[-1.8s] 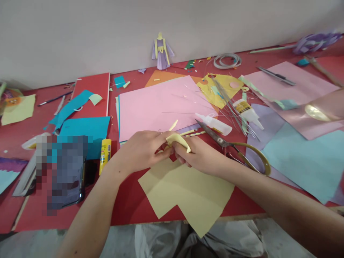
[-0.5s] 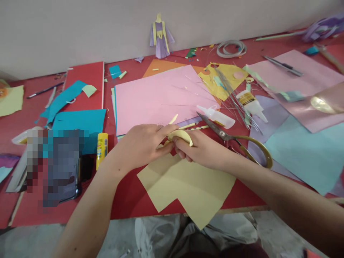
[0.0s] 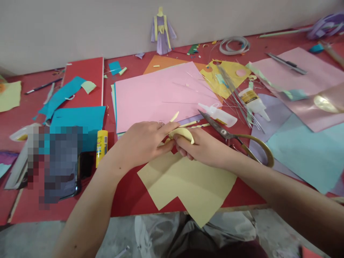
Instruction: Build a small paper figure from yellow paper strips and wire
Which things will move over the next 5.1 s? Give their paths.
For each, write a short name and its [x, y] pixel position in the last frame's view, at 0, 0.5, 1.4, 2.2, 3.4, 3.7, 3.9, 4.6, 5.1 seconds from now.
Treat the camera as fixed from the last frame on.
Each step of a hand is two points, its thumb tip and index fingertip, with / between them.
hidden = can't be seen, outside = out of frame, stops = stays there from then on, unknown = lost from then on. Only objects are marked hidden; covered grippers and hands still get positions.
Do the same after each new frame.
left hand: [171, 141]/[177, 124] [175, 142]/[178, 124] [179, 136]/[178, 125] [176, 133]/[171, 129] [175, 133]/[174, 131] [176, 133]/[173, 131] [176, 135]/[167, 134] stops
right hand: [175, 139]/[182, 150] [176, 141]/[183, 148] [173, 137]/[176, 144] [170, 141]/[175, 146] [170, 144]/[173, 148] [170, 143]/[175, 149] [171, 145]/[179, 149] stops

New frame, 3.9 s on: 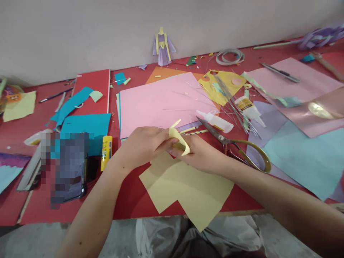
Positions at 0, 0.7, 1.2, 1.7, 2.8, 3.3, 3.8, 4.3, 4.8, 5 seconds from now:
small yellow paper piece: [180, 140] [181, 141] [180, 142] [180, 141] [181, 142] [180, 142] [180, 142] [181, 145] [181, 144] [188, 142]

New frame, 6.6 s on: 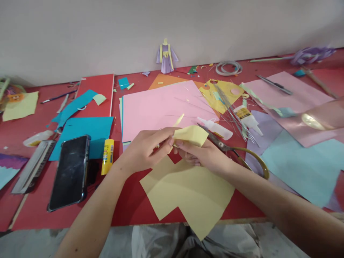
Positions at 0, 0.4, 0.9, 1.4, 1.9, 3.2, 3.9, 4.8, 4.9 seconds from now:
small yellow paper piece: [191, 135] [190, 136] [188, 135] [183, 138] [180, 148] [179, 143] [179, 143] stops
left hand: [172, 142]/[179, 141] [174, 146]/[182, 140] [177, 146]/[174, 144] [173, 140]/[183, 127] [170, 142]/[181, 131] [173, 144]/[180, 140] [173, 145]/[180, 138] [174, 145]/[182, 141] [173, 144]/[182, 140]
right hand: [174, 141]/[180, 149] [176, 141]/[186, 153] [178, 140]/[189, 152] [175, 146]/[183, 151] [179, 150]/[176, 146] [178, 149]/[175, 148] stops

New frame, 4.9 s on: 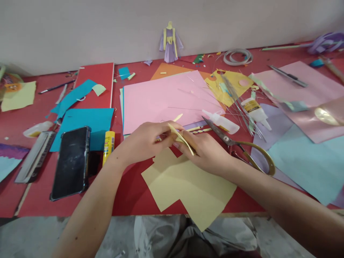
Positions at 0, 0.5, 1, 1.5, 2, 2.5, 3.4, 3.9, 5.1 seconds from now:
small yellow paper piece: [182, 139] [182, 140] [184, 139] [187, 135] [184, 136] [183, 136] [181, 138] [189, 131] [196, 123]
wire figure with yellow paper limbs: [166, 135] [166, 135] [166, 135] [165, 133] [165, 134] [166, 136] [165, 136] [168, 127] [168, 132]
left hand: [176, 137]/[186, 133] [173, 136]/[186, 132] [173, 136]/[181, 134] [177, 140]/[177, 136] [175, 142]/[175, 137] [172, 141]/[174, 137] [171, 139]/[173, 140] [175, 132]/[181, 116] [176, 136]/[188, 132]
right hand: [180, 144]/[176, 141] [179, 143]/[175, 137] [178, 143]/[174, 143] [176, 140]/[183, 152] [175, 142]/[176, 148] [174, 143]/[179, 151] [175, 144]/[176, 149] [177, 137]/[179, 146] [181, 135]/[185, 147]

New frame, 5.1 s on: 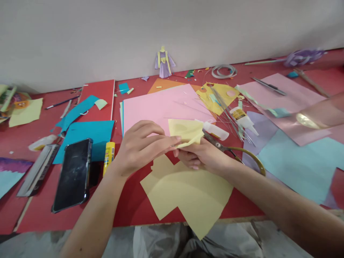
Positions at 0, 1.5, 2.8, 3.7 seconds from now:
small yellow paper piece: [187, 133] [193, 130] [190, 125] [189, 127]
wire figure with yellow paper limbs: [163, 141] [162, 142] [157, 135] [161, 136]
left hand: [170, 145]/[180, 141] [171, 139]/[177, 137] [167, 131]/[167, 124] [170, 134]/[171, 126]
right hand: [175, 144]/[179, 154] [178, 134]/[177, 147] [183, 127]/[190, 145] [176, 138]/[184, 149]

